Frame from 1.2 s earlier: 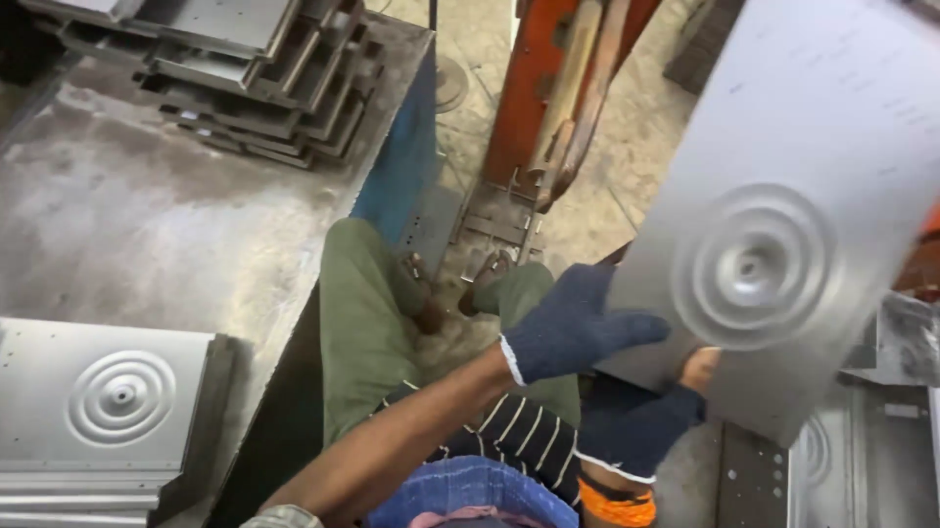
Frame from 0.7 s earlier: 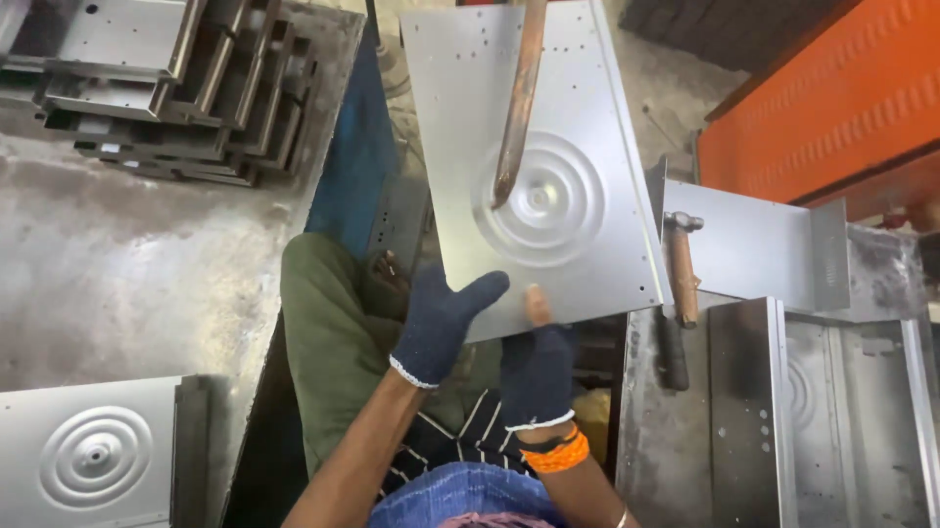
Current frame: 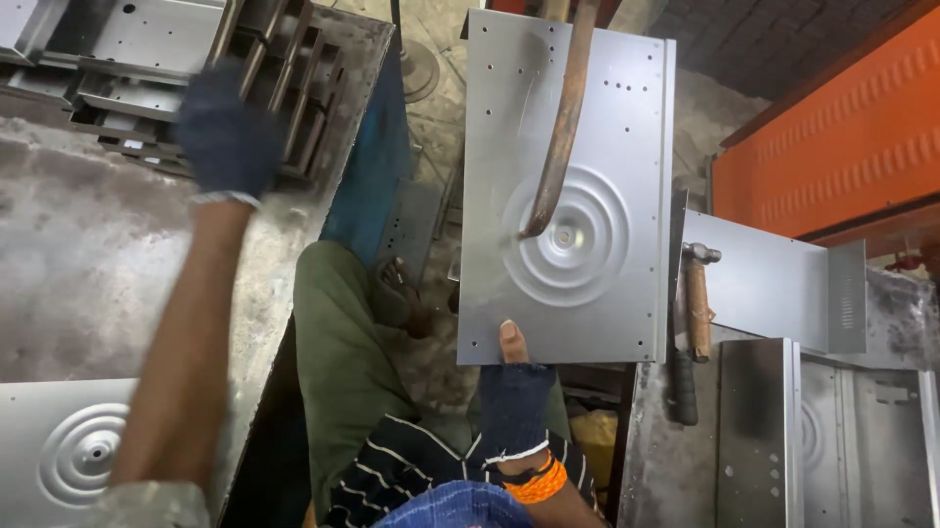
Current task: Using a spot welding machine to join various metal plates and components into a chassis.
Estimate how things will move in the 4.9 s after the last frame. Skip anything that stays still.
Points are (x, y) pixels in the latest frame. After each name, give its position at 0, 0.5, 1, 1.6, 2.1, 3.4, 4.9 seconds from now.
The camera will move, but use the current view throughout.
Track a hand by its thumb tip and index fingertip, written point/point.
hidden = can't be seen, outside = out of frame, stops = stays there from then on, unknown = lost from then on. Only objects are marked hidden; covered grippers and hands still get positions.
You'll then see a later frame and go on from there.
narrow flanged metal side panel: (150, 35) (66, 39) (147, 175) (250, 256) (251, 243) (387, 183) (435, 226)
left hand: (274, 111)/(236, 73) (163, 97)/(121, 75) (182, 274)/(168, 249) (255, 213)/(232, 167) (215, 250)/(172, 242) (353, 217)/(333, 219) (421, 226)/(443, 252)
right hand: (504, 325)/(489, 333) (512, 331)/(507, 328) (517, 322)/(510, 312) (511, 323)/(514, 304) (513, 327)/(515, 314) (513, 318)/(515, 312) (541, 306)/(545, 292)

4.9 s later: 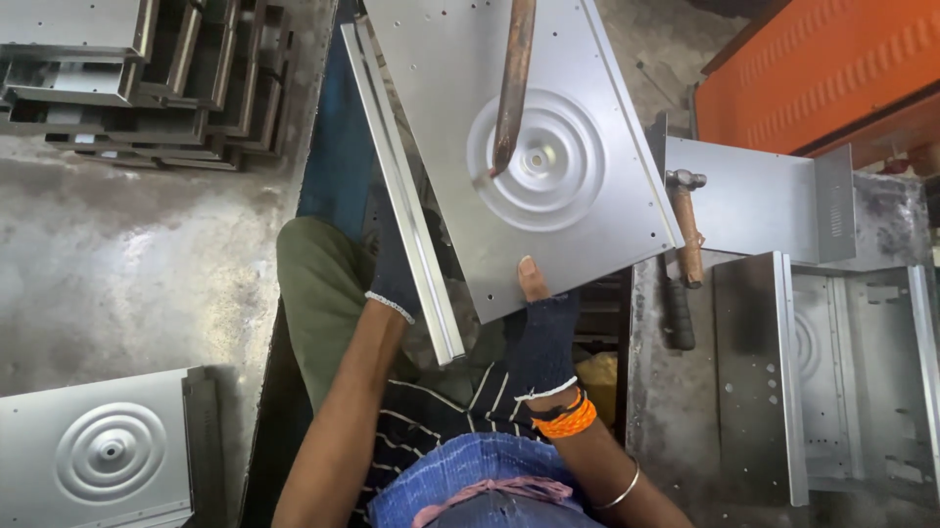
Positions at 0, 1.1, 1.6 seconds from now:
narrow flanged metal side panel: (401, 194) (405, 168) (401, 174)
left hand: (393, 195)/(420, 220) (381, 156)/(427, 155) (379, 152)/(426, 148)

